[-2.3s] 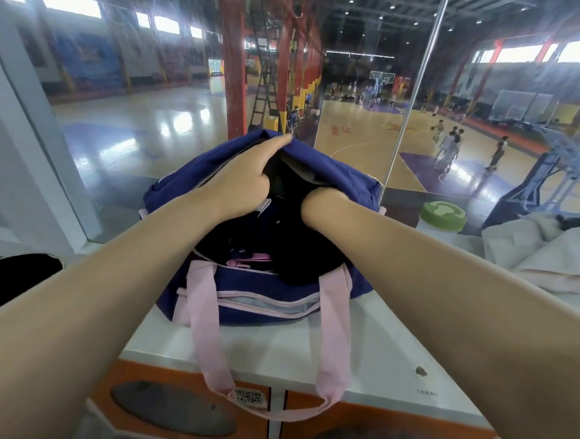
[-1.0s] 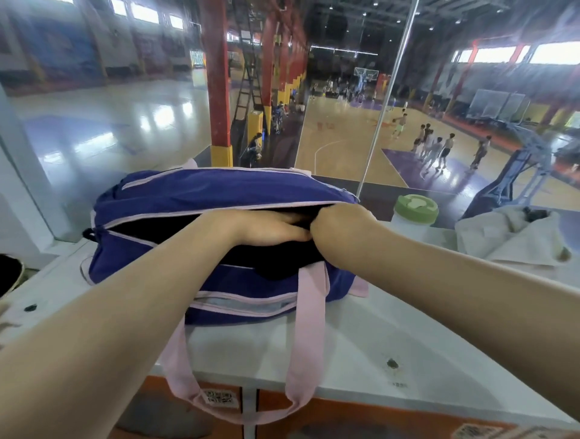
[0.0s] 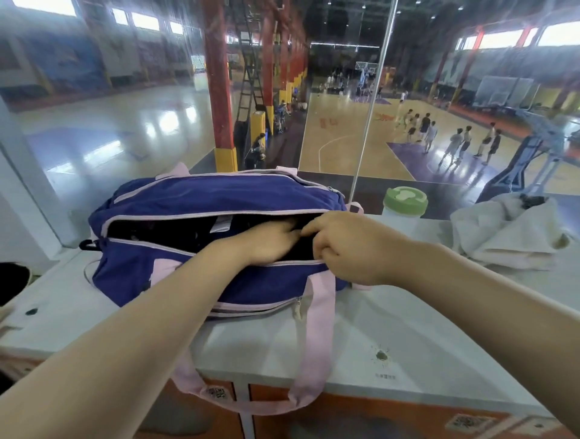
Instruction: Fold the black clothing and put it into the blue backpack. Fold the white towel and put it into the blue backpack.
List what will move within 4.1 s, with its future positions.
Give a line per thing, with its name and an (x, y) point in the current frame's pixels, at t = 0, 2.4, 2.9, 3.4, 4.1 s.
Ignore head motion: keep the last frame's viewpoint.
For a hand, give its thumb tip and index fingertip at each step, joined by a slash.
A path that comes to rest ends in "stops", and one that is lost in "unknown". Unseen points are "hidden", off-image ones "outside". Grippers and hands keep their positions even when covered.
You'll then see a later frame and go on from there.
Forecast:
blue duffel bag with pink straps: (217, 240) (214, 254) stops
white towel with DAY lettering: (509, 228) hidden outside outside outside
left hand: (304, 229)/(309, 223) (441, 311)/(442, 288) outside/(557, 176) (562, 143)/(546, 134) outside

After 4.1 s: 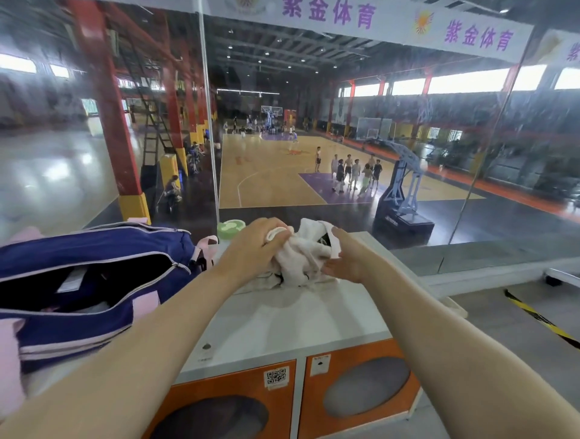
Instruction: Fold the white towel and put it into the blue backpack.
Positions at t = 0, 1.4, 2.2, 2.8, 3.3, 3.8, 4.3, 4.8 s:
white towel with DAY lettering: (304, 253) (263, 226) (177, 355) (194, 353) (188, 360) (199, 338) (208, 318) (200, 342)
left hand: (287, 230)/(291, 237) (199, 220)/(214, 204) (162, 284)/(174, 283) (199, 279)/(196, 285) (176, 271)/(191, 273) (168, 276)/(191, 275) (187, 283)/(196, 278) (185, 306)/(186, 306)
right hand: (325, 232)/(321, 246) (308, 78)/(294, 82) (209, 226)/(206, 237) (204, 257)/(200, 247) (168, 280)/(167, 269) (213, 277)/(211, 271) (223, 254)/(223, 242) (231, 243)/(231, 248)

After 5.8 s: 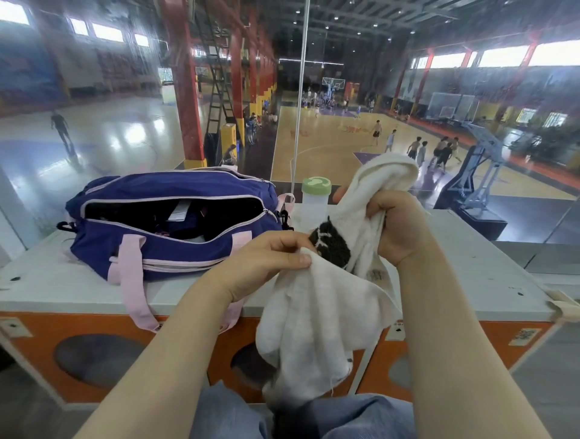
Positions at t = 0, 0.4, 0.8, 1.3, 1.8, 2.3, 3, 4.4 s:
white towel with DAY lettering: (326, 285) (322, 269) (330, 284) (312, 268) (302, 262) (318, 225) (359, 194) (364, 226)
left hand: (312, 261)/(320, 261) (297, 232)/(309, 232) (320, 265)/(329, 260) (283, 213)/(295, 204) (263, 177)/(263, 150) (236, 99)/(247, 85) (225, 31)/(231, 42) (280, 136)/(284, 148)
right hand: (358, 206)/(347, 196) (371, 205)/(367, 191) (362, 201)/(361, 188) (378, 211)/(378, 203) (382, 244)/(390, 248) (444, 191)/(461, 192) (564, 52)/(562, 68) (482, 147)/(471, 162)

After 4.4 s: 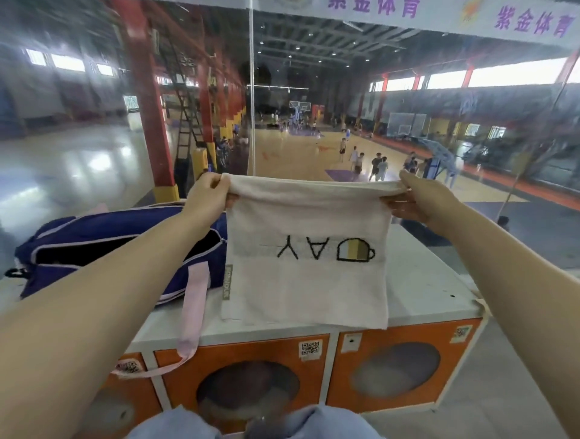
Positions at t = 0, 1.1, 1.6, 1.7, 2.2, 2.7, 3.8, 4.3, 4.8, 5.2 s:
white towel with DAY lettering: (306, 249) (304, 288) (321, 297) (322, 298) (317, 296) (325, 300) (287, 289) (271, 301) (279, 290) (272, 285)
left hand: (226, 175)/(231, 185) (233, 296)/(232, 302) (283, 285)/(280, 273) (275, 272)/(273, 263) (246, 264)/(243, 261) (288, 274)/(288, 262) (246, 265)/(256, 265) (245, 276)/(248, 276) (255, 296)/(248, 272) (244, 299)/(252, 282)
right hand: (394, 176)/(388, 189) (377, 313)/(386, 307) (391, 317)/(400, 321) (393, 305)/(402, 304) (384, 266)/(383, 277) (378, 281)/(393, 293) (273, 243)/(282, 238) (253, 264)/(254, 267) (294, 263)/(308, 274) (280, 263)/(285, 265)

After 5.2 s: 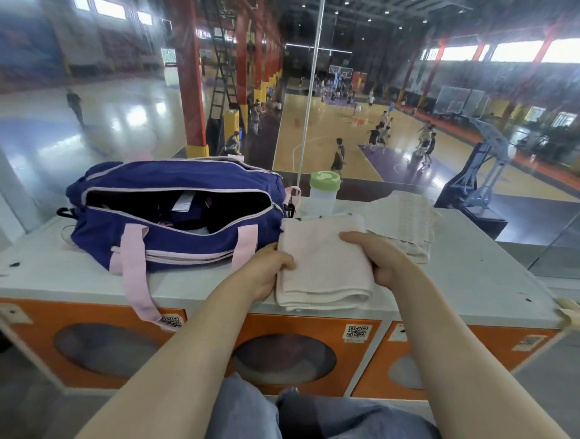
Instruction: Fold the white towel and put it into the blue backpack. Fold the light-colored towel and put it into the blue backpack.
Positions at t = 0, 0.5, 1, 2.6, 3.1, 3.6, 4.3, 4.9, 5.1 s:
blue duffel bag with pink straps: (177, 213) (177, 213) (177, 213) (215, 213) (208, 214) (206, 214) (202, 215) (176, 208) (173, 208)
white towel with DAY lettering: (324, 260) (300, 222) (220, 243) (146, 214) (150, 206) (153, 199) (140, 195) stops
left hand: (293, 270)/(300, 253) (255, 190)/(250, 194) (186, 204)/(193, 180) (112, 145)/(116, 149) (120, 140)/(115, 145) (128, 138)/(127, 145) (127, 148)/(138, 142) (226, 196)/(229, 169) (280, 216)/(284, 198)
right hand: (337, 237)/(339, 240) (320, 194)/(316, 184) (237, 219)/(223, 181) (148, 166)/(153, 166) unknown

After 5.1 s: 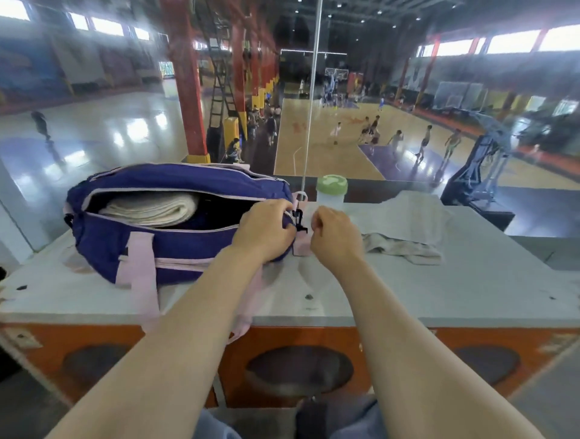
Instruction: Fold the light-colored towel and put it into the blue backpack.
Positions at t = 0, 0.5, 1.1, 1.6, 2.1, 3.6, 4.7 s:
beige checkered towel: (403, 226) (392, 230) (393, 251) (339, 248) (332, 255) (338, 276) (338, 267)
left hand: (288, 224)/(291, 205) (308, 252)/(319, 239) (319, 264)/(309, 262) (275, 221)/(282, 209) (254, 202)/(261, 204) (312, 205)/(322, 207) (324, 235)/(331, 238)
right hand: (325, 230)/(317, 228) (361, 257)/(363, 230) (344, 260)/(353, 264) (379, 248)/(369, 241) (405, 209)/(403, 220) (325, 213)/(329, 211) (335, 193)/(333, 193)

